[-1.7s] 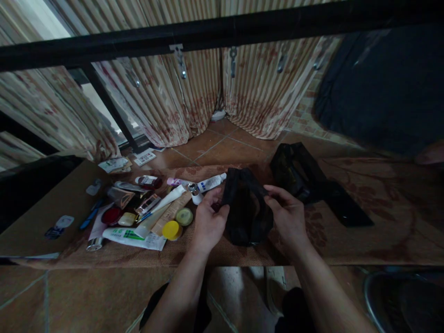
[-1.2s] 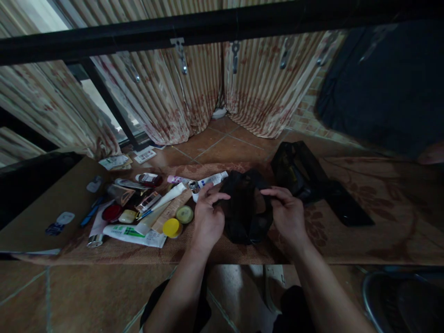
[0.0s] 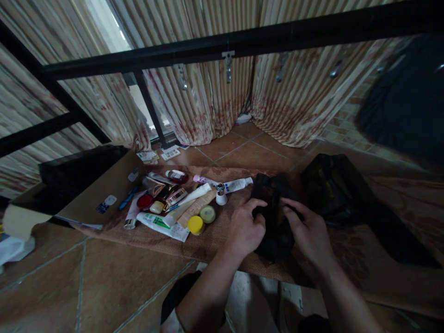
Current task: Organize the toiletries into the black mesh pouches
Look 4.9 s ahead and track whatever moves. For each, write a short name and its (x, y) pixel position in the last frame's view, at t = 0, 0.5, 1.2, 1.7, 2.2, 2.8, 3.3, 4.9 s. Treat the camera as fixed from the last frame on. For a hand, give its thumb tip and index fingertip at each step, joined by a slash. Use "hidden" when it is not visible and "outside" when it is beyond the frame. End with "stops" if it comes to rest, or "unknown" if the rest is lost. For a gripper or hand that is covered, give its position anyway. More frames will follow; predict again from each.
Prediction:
black mesh pouch: (273, 216) (273, 216) (273, 217) (273, 215) (273, 214) (274, 214) (277, 207) (276, 208)
left hand: (258, 217)/(270, 206) (275, 214)/(274, 203) (264, 214)/(270, 203) (264, 213)/(270, 202) (252, 217)/(262, 197) (268, 216)/(273, 200) (303, 261)/(293, 228) (273, 213)/(245, 172)
right hand: (286, 208)/(281, 201) (284, 208)/(279, 212) (282, 208)/(277, 209) (281, 207)/(276, 209) (290, 211)/(280, 203) (287, 208)/(281, 203) (304, 199)/(292, 196) (312, 197)/(301, 195)

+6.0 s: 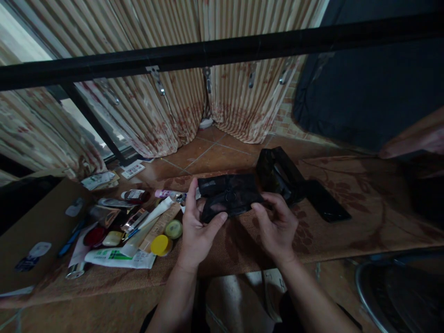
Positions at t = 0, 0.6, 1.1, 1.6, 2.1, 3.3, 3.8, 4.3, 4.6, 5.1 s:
black mesh pouch: (229, 195) (229, 193) (227, 195) (226, 196) (226, 197) (217, 196) stops
left hand: (228, 214)/(196, 179) (227, 209)/(214, 195) (232, 215)/(234, 213) (233, 217)/(233, 213) (229, 212)/(233, 210) (234, 214)/(226, 200) (232, 211)/(228, 204) (230, 207)/(221, 203) (227, 207)/(221, 201) (234, 220)/(226, 205)
right hand: (254, 204)/(258, 199) (255, 202)/(259, 198) (241, 215)/(241, 208) (242, 213)/(243, 212) (250, 208)/(257, 203) (234, 212)/(231, 211) (233, 211)/(236, 219) (234, 211)/(235, 220) (237, 209)/(238, 218) (240, 208)/(241, 216)

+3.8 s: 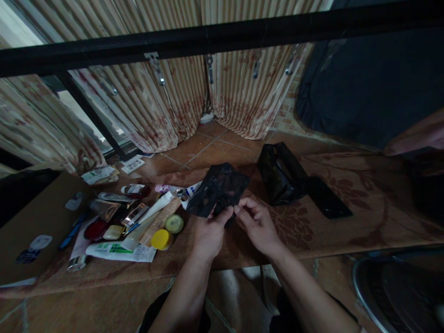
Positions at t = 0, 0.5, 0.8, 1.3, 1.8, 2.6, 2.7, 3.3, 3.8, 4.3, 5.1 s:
black mesh pouch: (220, 191) (219, 191) (220, 190) (221, 191) (221, 192) (223, 195) (223, 195) (226, 197) (225, 199) stops
left hand: (234, 206)/(229, 199) (231, 202)/(223, 198) (228, 202)/(222, 196) (235, 215)/(228, 201) (233, 212)/(230, 202) (237, 221)/(232, 203) (237, 221)/(233, 204) (242, 231)/(238, 211) (241, 234)/(237, 214) (239, 230)/(235, 214) (244, 232)/(239, 211)
right hand: (234, 207)/(237, 215) (236, 206)/(237, 215) (238, 204)/(239, 214) (241, 203)/(243, 212) (242, 202)/(240, 208) (243, 203)/(242, 211) (244, 202)/(244, 212) (250, 198)/(252, 210) stops

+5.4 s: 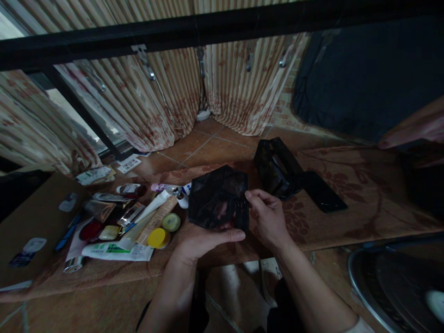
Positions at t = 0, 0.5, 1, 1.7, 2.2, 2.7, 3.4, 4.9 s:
black mesh pouch: (219, 199) (216, 200) (216, 203) (217, 206) (219, 197) (209, 194) (232, 186) (223, 195)
left hand: (243, 234)/(236, 212) (240, 227)/(235, 211) (237, 225)/(233, 215) (238, 222)/(235, 210) (208, 204)/(225, 187) (218, 195)/(212, 177) (220, 205)/(211, 180) (207, 199)/(200, 188)
right hand: (246, 193)/(247, 204) (244, 194)/(245, 205) (243, 195)/(244, 204) (244, 194)/(244, 205) (245, 190)/(241, 192) (220, 229)/(224, 190) (239, 197)/(238, 194) (244, 188)/(246, 184)

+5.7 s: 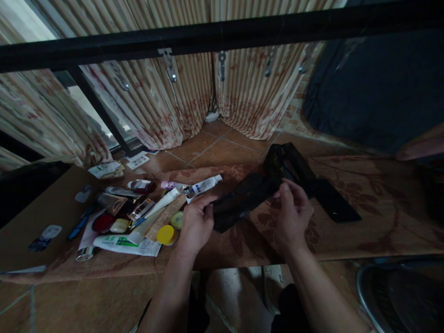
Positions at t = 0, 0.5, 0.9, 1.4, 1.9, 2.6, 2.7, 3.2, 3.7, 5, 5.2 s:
black mesh pouch: (244, 201) (244, 221) (242, 255) (238, 244) (256, 195) (234, 195) (231, 196) (241, 196) (239, 204) stops
left hand: (212, 205)/(222, 199) (202, 214)/(214, 216) (212, 214)/(226, 214) (231, 203)/(235, 199) (242, 205)/(221, 173) (220, 203)/(219, 184) (218, 203)/(217, 184) (212, 205)/(215, 198) (211, 208)/(212, 187) (213, 197)/(216, 192) (207, 196)/(210, 190)
right hand: (284, 185)/(281, 182) (277, 198)/(263, 197) (250, 237)/(240, 230) (227, 233)/(234, 209) (266, 198)/(266, 193) (240, 208)/(251, 183) (241, 213)/(251, 182) (270, 209)/(258, 197) (270, 208)/(262, 196) (250, 207)/(248, 199) (250, 207)/(247, 200)

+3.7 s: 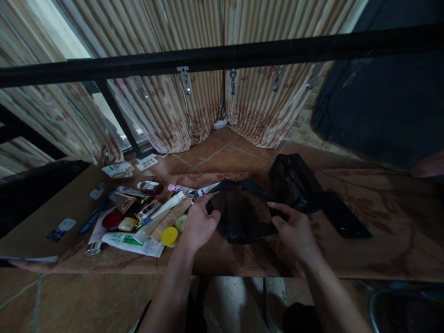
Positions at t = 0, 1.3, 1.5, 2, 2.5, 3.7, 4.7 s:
round pink compact: (121, 201) (121, 201) (121, 201) (121, 201) (121, 201) (210, 198) (243, 210)
left hand: (215, 213)/(217, 193) (218, 202)/(222, 197) (212, 201)/(216, 195) (182, 197)/(182, 190) (158, 203)/(146, 202) (195, 196)/(201, 183) (228, 218)/(228, 196)
right hand: (275, 217)/(266, 205) (254, 214)/(253, 207) (254, 214)/(252, 208) (254, 215)/(251, 208) (253, 214)/(250, 207) (266, 205)/(262, 202) (245, 203)/(246, 201)

